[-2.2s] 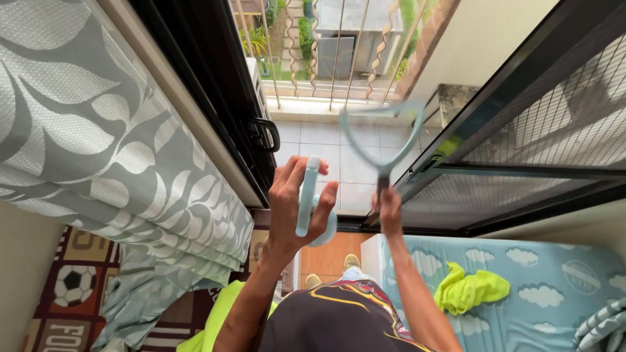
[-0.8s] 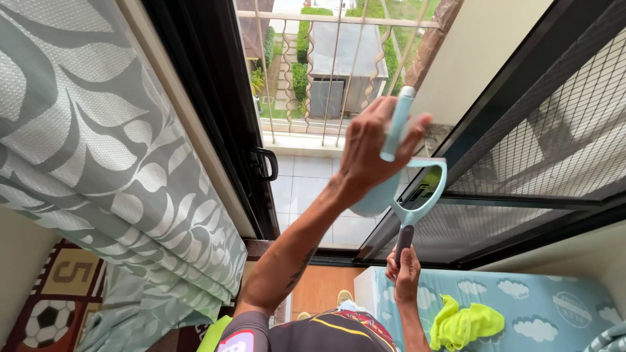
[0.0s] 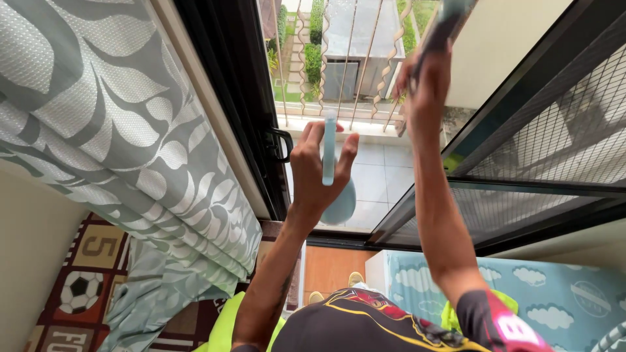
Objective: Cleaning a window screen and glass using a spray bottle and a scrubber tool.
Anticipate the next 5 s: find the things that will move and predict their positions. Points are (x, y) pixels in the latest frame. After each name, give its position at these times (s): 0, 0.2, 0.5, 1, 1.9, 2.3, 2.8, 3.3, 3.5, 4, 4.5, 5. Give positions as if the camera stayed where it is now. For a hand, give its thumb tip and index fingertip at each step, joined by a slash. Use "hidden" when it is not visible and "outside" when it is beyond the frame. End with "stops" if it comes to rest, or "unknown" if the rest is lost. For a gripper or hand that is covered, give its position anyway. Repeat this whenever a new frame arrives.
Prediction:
light blue spray bottle: (335, 178) (317, 206) (314, 218) (326, 218) (328, 221) (318, 219) (315, 229) (343, 226) (341, 202) (327, 177) (318, 181) (319, 196)
light blue squeegee with dark handle: (450, 15) (397, 6) (369, 82) (428, 52) (385, 146) (355, 151) (322, 157) (504, 54) (461, 97) (467, 103) (426, 146) (428, 33)
left hand: (355, 135)/(338, 131) (336, 170)/(320, 164) (330, 181)/(320, 176) (344, 186)/(334, 181) (347, 188)/(337, 182) (332, 187)/(323, 180) (329, 198)/(319, 192) (362, 199)/(353, 190) (358, 175)/(348, 167) (342, 140)/(333, 135) (333, 145)/(323, 142) (333, 161)/(325, 157)
right hand: (426, 60)/(420, 47) outside/(392, 3) (364, 122)/(358, 123) (414, 92)/(396, 96) (383, 176)/(370, 182) (342, 15)/outside (326, 187)/(315, 193) (530, 51)/(497, 65) (451, 127)/(430, 135) (453, 135)/(436, 130) (422, 170)/(410, 176) (445, 16)/(429, 24)

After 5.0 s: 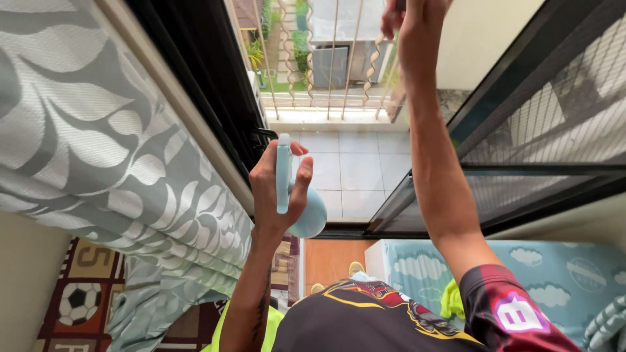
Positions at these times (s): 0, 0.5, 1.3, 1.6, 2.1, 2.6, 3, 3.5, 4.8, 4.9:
light blue spray bottle: (296, 196) (270, 211) (266, 218) (279, 217) (308, 215) (290, 224) (276, 235) (295, 218) (339, 204) (338, 207)
light blue squeegee with dark handle: (400, 4) (342, 153) (291, 95) (354, 119) (430, 91) (374, 166) (315, 109) (418, 146) (433, 190) (435, 147)
left hand: (307, 157)/(298, 154) (274, 173)/(268, 174) (269, 179)/(262, 180) (285, 181)/(279, 180) (319, 181)/(314, 178) (295, 189)/(290, 188) (274, 200)/(268, 200) (298, 182)/(294, 180) (349, 173)/(344, 169) (348, 175)/(343, 171)
right hand: outside (347, 180)/(339, 182) (296, 130)/(292, 136) (360, 152)/(345, 158) (428, 113)/(412, 126) (395, 185)/(401, 180) (350, 114)/(367, 108) (441, 161)/(456, 159) (431, 215)/(416, 214) (430, 174)/(414, 173)

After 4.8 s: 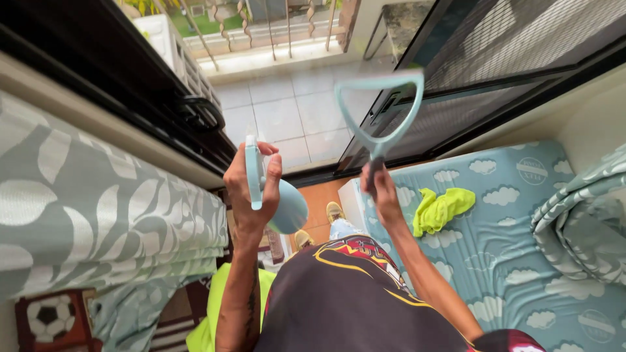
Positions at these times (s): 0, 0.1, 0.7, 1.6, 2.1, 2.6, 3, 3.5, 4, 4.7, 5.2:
light blue spray bottle: (274, 192) (273, 195) (218, 245) (223, 247) (256, 231) (260, 245) (257, 216) (242, 166) (247, 170) (254, 194) (257, 202)
light blue squeegee with dark handle: (378, 143) (370, 99) (336, 161) (294, 176) (291, 74) (324, 193) (324, 160) (304, 124) (277, 92) (298, 177) (270, 124)
left hand: (275, 156)/(270, 153) (275, 159)/(269, 156) (213, 210)/(205, 209) (219, 215)/(211, 214) (258, 200)/(250, 196) (260, 227)/(249, 221) (253, 195)/(248, 190) (234, 142)/(234, 143) (238, 143)/(238, 143) (254, 169)/(247, 167) (254, 183)/(248, 177)
right hand: (380, 169)/(367, 170) (369, 128)/(355, 130) (340, 180)/(331, 183) (304, 192)/(301, 196) (298, 96)/(288, 96) (333, 211)/(327, 217) (322, 187)/(322, 181) (307, 122)/(303, 111) (279, 82)/(278, 95) (305, 191)/(300, 196) (275, 121)/(267, 122)

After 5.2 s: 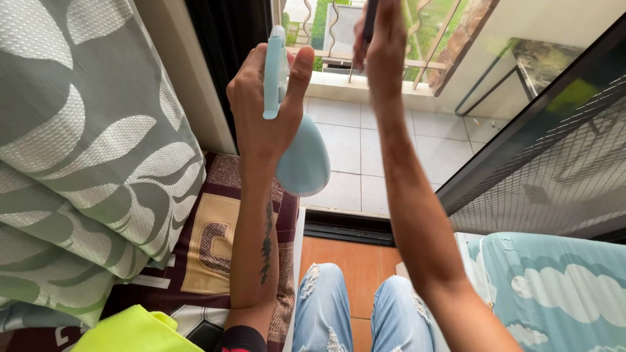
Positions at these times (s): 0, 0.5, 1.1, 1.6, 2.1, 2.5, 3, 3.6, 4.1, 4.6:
light blue spray bottle: (293, 127) (286, 130) (285, 133) (331, 134) (338, 130) (338, 130) (335, 130) (336, 122) (343, 119) (416, 169)
light blue squeegee with dark handle: (370, 18) (341, 178) (326, 90) (444, 97) (402, 115) (434, 124) (460, 125) (564, 51) (414, 203) (426, 212)
left hand: (311, 51)/(296, 62) (298, 47)/(282, 66) (295, 54)/(278, 74) (366, 60)/(339, 66) (379, 60)/(347, 65) (376, 61)/(346, 68) (376, 59)/(343, 67) (363, 55)/(333, 66) (370, 52)/(352, 58) (478, 132)/(444, 132)
right hand: (385, 5)/(363, 19) (346, 204)/(336, 210) (331, 128)/(324, 126) (433, 141)/(408, 147) (401, 150)/(384, 158) (430, 161)/(406, 170) (449, 163)/(426, 183) (604, 45)/(548, 70) (416, 232)/(401, 245) (431, 246)/(412, 258)

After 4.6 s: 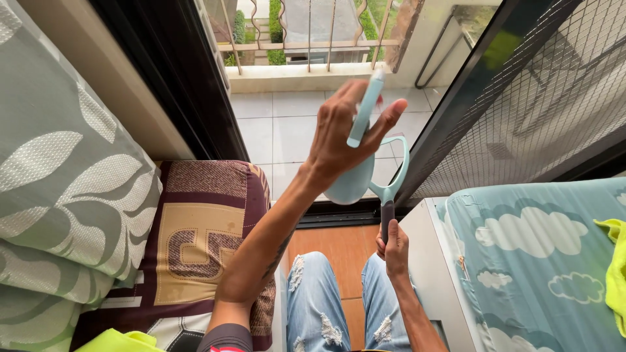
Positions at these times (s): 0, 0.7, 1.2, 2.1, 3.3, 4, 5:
light blue spray bottle: (354, 152) (268, 117) (265, 118) (261, 115) (258, 119) (259, 121) (217, 132)
light blue squeegee with dark handle: (387, 191) (407, 0) (345, 62) (392, 52) (387, 159) (409, 102) (293, 105)
left hand: (400, 108)/(374, 112) (283, 50)/(266, 60) (269, 44)/(252, 54) (263, 47)/(247, 55) (250, 46)/(237, 62) (253, 53)/(239, 68) (181, 52)/(182, 71)
right hand: (396, 221)/(382, 236) (410, 50)/(383, 75) (348, 102)/(333, 113) (392, 94)/(375, 109) (393, 183)/(379, 194) (407, 134)/(389, 153) (302, 144)/(299, 157)

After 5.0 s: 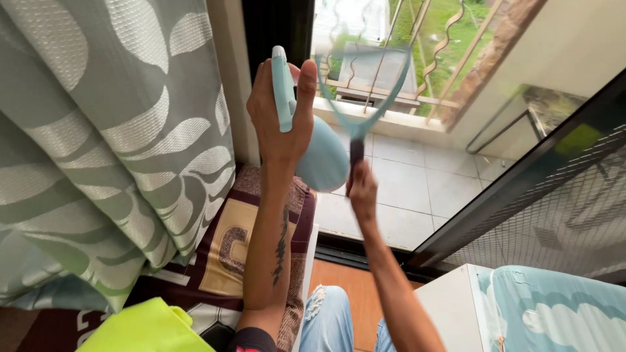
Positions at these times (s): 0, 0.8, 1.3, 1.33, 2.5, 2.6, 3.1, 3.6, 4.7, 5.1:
light blue spray bottle: (309, 135) (372, 153) (361, 148) (363, 147) (393, 158) (391, 161) (384, 157) (382, 157) (386, 155) (381, 164)
light blue squeegee with dark handle: (358, 127) (505, 33) (410, 184) (417, 173) (484, 21) (493, 2) (406, 184) hidden (404, 15) hidden
left hand: (308, 64)/(295, 78) (407, 102)/(384, 103) (397, 95)/(374, 95) (398, 97)/(375, 96) (424, 116)/(405, 111) (427, 117)/(403, 112) (418, 113)/(395, 107) (419, 114)/(395, 107) (430, 121)/(401, 106) (437, 138)/(407, 114)
right hand: (358, 164)/(350, 176) (531, 12)/(502, 28) (405, 215)/(393, 217) (412, 204)/(399, 207) outside outside/(482, 11) (400, 209)/(390, 216) outside (417, 6)/(398, 27) (356, 215)/(351, 213)

